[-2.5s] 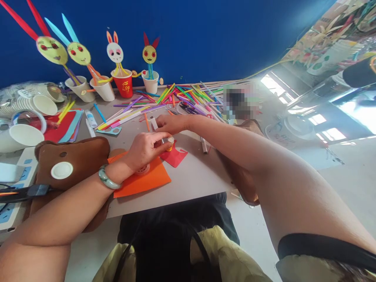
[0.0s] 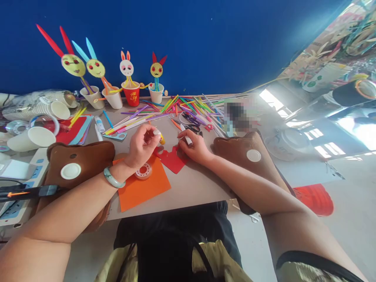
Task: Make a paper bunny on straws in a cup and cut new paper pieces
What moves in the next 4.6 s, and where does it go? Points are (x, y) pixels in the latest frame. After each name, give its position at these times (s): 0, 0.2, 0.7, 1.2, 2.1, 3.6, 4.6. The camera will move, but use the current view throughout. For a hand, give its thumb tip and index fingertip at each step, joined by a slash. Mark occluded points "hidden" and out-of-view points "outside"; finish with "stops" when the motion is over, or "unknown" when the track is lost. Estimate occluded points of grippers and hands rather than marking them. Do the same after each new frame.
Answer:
white marker pen: (186, 135) (185, 135) (182, 136) (181, 135) (182, 135) (172, 139) (162, 130)
red paper scrap: (173, 161) (173, 161) (173, 161) (173, 161) (164, 149) (147, 127) (138, 139)
left hand: (160, 134)/(156, 133) (160, 134)/(157, 131) (162, 142)/(164, 138) (156, 143)/(161, 139) (151, 142)/(153, 141) (135, 128)/(138, 124) (137, 137)/(141, 139)
right hand: (181, 142)/(178, 139) (180, 145)/(178, 139) (179, 151)/(174, 140) (178, 150)/(173, 141) (178, 148)/(174, 140) (168, 153)/(165, 146) (157, 147)/(157, 135)

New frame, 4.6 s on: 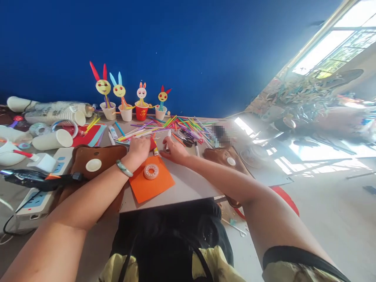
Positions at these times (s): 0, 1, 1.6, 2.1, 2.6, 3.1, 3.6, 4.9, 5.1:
white marker pen: (168, 139) (215, 130) (165, 137) (164, 136) (216, 126) (217, 125) (219, 124) (161, 134) (177, 134)
yellow glue stick: (156, 150) (156, 150) (155, 146) (149, 150) (149, 150) (149, 150) (149, 150) (152, 149) (165, 145)
red paper scrap: (153, 143) (148, 148) (144, 148) stops
light blue paper scrap: hidden hidden hidden hidden hidden hidden (207, 130) (171, 158) (171, 155)
left hand: (147, 144)/(149, 146) (142, 141)/(143, 141) (141, 139)/(145, 137) (142, 132)/(144, 133) (143, 128)/(144, 129) (138, 122)/(139, 123) (141, 125)/(142, 124) (147, 127)/(148, 127) (149, 129)/(149, 129)
right hand: (163, 152)/(163, 144) (206, 140)/(207, 135) (155, 149)/(159, 142) (157, 151)/(157, 144) (206, 140)/(206, 132) (212, 144)/(217, 136) (208, 136)/(209, 130) (158, 150)/(159, 145) (167, 149)/(173, 141)

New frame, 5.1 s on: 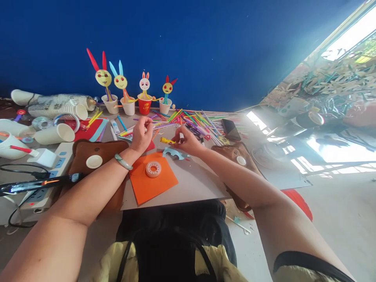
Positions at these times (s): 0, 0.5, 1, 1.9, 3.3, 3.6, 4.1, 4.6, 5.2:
white marker pen: (182, 130) (193, 135) (194, 137) (197, 135) (196, 137) (197, 137) (194, 138) (188, 140) (187, 141)
yellow glue stick: (168, 141) (183, 134) (183, 140) (188, 135) (187, 136) (188, 136) (185, 141) (180, 144) (179, 145)
light blue paper scrap: (174, 153) (181, 153) (185, 152) (188, 148) stops
left hand: (151, 124)/(151, 124) (172, 154)/(171, 155) (176, 162)/(172, 158) (176, 164)/(173, 158) (176, 162)/(170, 158) stops
right hand: (171, 145)/(177, 137) (183, 141)/(189, 136) (184, 144)/(190, 140) (187, 140)/(193, 136) (186, 140)/(193, 138) (188, 138)/(194, 136) (182, 146)/(190, 141) (180, 149)/(186, 145) (179, 150)/(185, 145)

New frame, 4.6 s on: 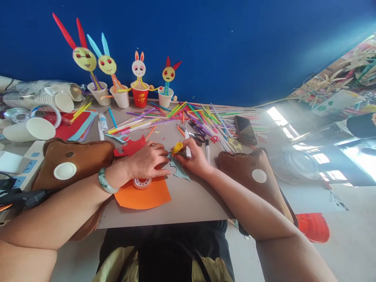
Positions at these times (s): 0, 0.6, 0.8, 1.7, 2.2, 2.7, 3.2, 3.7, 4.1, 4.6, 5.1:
white marker pen: (187, 144) (186, 145) (186, 145) (185, 146) (184, 147) (184, 146) (196, 144) (210, 171) (182, 172) (177, 171) (177, 172)
left hand: (171, 173)/(167, 164) (171, 172)/(164, 166) (171, 172)/(164, 165) (163, 161)/(161, 164) (160, 152)/(170, 147) (164, 153)/(178, 151) (162, 153)/(178, 151) (160, 152)/(177, 151) (165, 154)/(178, 152) stops
right hand: (176, 154)/(184, 150) (175, 155)/(182, 150) (174, 155)/(182, 150) (174, 156)/(181, 151) (172, 157)/(180, 152) (172, 157)/(180, 153) (188, 143)/(186, 141) (194, 168)/(190, 166) (175, 170)/(175, 172) (173, 168)/(173, 170) (173, 169)/(175, 173)

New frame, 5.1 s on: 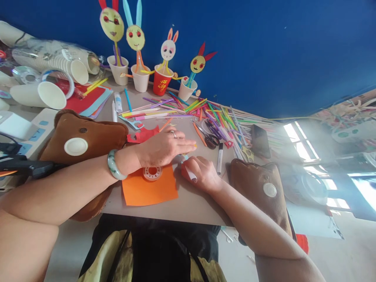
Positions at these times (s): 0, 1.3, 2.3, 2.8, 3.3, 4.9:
white marker pen: (189, 171) (212, 150) (210, 147) (207, 132) (186, 124) (195, 126)
left hand: (182, 149)/(194, 151) (179, 148)/(194, 151) (180, 149)/(196, 150) (178, 148)/(194, 150) (177, 149)/(194, 149) (172, 148)/(196, 148)
right hand: (185, 166)/(187, 171) (200, 153)/(201, 153) (200, 147)/(202, 150) (198, 129)/(203, 140) (177, 134)/(186, 138) (184, 135)/(190, 137)

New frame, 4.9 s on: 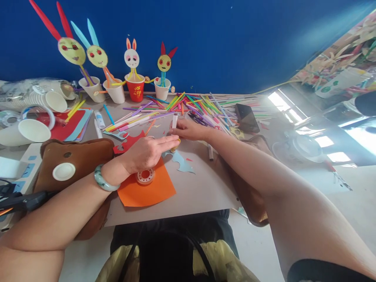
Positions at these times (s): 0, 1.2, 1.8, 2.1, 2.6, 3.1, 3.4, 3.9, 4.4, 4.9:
white marker pen: (175, 122) (194, 136) (202, 135) (192, 147) (191, 147) (190, 144) (190, 143) (193, 141) (191, 142) (196, 140)
left hand: (158, 149)/(180, 143) (158, 149)/(181, 143) (158, 149)/(180, 143) (167, 149)/(180, 144) (168, 144)/(168, 143) (169, 142)/(168, 141) (172, 146)/(171, 145) (174, 148)/(175, 147) (176, 151)/(182, 147) (161, 149)/(170, 149)
right hand: (167, 133)/(174, 134) (182, 138)/(187, 142) (194, 134)/(191, 135) (190, 154)/(182, 150) (184, 157)/(180, 153) (182, 159)/(180, 149) (182, 158)/(179, 148) (180, 157)/(183, 146) (177, 155)/(181, 146) (180, 151)/(189, 142)

